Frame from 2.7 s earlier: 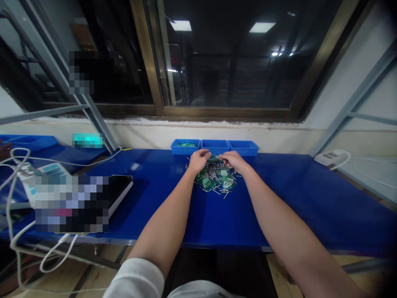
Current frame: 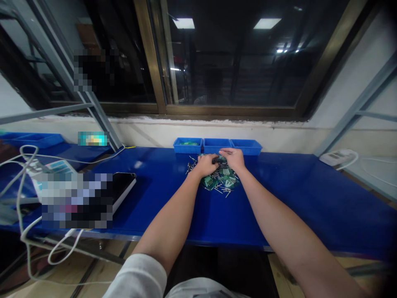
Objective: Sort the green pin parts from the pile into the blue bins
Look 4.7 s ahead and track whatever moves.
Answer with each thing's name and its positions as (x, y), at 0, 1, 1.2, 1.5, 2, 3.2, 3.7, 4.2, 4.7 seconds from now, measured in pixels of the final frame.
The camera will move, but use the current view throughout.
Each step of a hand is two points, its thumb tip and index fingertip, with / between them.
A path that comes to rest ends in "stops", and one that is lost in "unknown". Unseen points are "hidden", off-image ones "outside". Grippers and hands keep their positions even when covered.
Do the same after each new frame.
left hand: (218, 163)/(220, 158) (214, 155)/(216, 157) (213, 155)/(216, 156) (214, 157)/(216, 158) (209, 155)/(211, 152) (217, 163)/(216, 164) (216, 157)/(217, 158) stops
right hand: (220, 152)/(220, 151) (219, 153)/(220, 158) (220, 155)/(220, 159) (220, 155)/(220, 158) (228, 152)/(232, 156) (218, 162)/(218, 162) (222, 152)/(223, 160) (221, 153)/(221, 154) (221, 157)/(225, 160)

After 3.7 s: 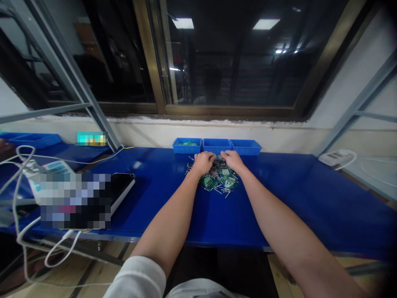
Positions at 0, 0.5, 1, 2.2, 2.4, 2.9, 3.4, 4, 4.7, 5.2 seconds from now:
thin metal pin: hidden hidden hidden hidden hidden hidden (218, 154) (220, 156) (232, 144) hidden
right hand: (221, 152)/(223, 160) (220, 154)/(220, 154) (221, 157)/(224, 160) (217, 164)/(217, 160) (218, 164)/(217, 162) (217, 156)/(219, 158) (219, 152)/(221, 157) (221, 157)/(224, 159) (235, 144)/(234, 145) (217, 165)/(217, 163)

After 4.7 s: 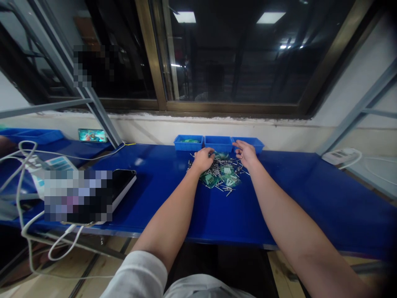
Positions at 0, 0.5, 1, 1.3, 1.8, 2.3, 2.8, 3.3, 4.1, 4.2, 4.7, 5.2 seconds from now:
left hand: (214, 155)/(214, 152) (218, 162)/(217, 159) (217, 161)/(217, 161) (219, 159)/(219, 156) (215, 152)/(217, 154) (215, 154)/(217, 155) (216, 153)/(217, 154) (214, 150)/(215, 151) (219, 157)/(216, 154) (220, 160)/(217, 157) (219, 161)/(219, 162) (218, 159)/(217, 161)
right hand: (237, 142)/(236, 142) (219, 163)/(218, 161) (220, 159)/(218, 159) (220, 151)/(220, 152) (221, 152)/(222, 155) (219, 151)/(220, 152) (223, 155)/(223, 157) (229, 149)/(231, 153) (222, 155)/(224, 155) (221, 160)/(221, 160) (222, 161)/(221, 160) (220, 161)/(218, 159)

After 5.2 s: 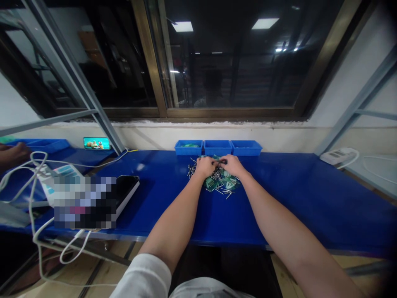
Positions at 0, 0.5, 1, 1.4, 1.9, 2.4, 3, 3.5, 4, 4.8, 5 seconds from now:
thin metal pin: hidden hidden (219, 156) (220, 156) (232, 148) hidden hidden hidden hidden hidden hidden
left hand: (217, 163)/(217, 165) (216, 155)/(215, 161) (217, 157)/(218, 157) (217, 156)/(218, 157) (214, 155)/(215, 155) (219, 163)/(215, 158) (219, 164)/(217, 163) (218, 165)/(217, 163) (221, 160)/(220, 158) (218, 157)/(218, 155) (215, 158)/(217, 157)
right hand: (220, 164)/(218, 162) (221, 156)/(221, 161) (221, 155)/(221, 156) (223, 157)/(224, 158) (234, 145)/(236, 150) (227, 156)/(227, 154) (220, 165)/(219, 159) (220, 165)/(218, 159) (222, 158)/(219, 156) stops

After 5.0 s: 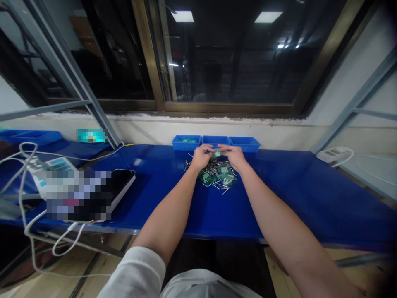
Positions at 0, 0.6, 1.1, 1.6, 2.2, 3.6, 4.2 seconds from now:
small green circuit board: (216, 153) (218, 150) (205, 145) (193, 141) hidden hidden hidden
left hand: (212, 154)/(215, 152) (217, 154)/(215, 148) (204, 146)/(203, 145) (202, 145)/(192, 136) (213, 159)/(215, 157) (213, 148)/(209, 143) (213, 152)/(212, 146)
right hand: (220, 152)/(218, 150) (219, 153)/(218, 149) (217, 153)/(217, 151) (216, 157)/(216, 153) (213, 165)/(213, 160) (217, 151)/(219, 154) (217, 151)/(218, 147)

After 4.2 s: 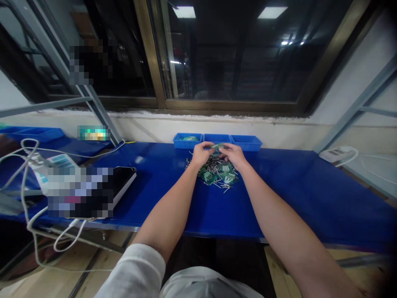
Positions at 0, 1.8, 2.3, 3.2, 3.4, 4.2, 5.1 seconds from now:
small green circuit board: (216, 150) (193, 139) hidden hidden hidden hidden hidden
small green circuit board: hidden hidden hidden (206, 161) (209, 159) (219, 150) (200, 141)
right hand: (219, 149)/(219, 146) (215, 157)/(216, 156) (215, 160)/(214, 159) (217, 159)/(217, 159) (216, 160)/(215, 158) (222, 151)/(220, 144) (219, 150)/(220, 156)

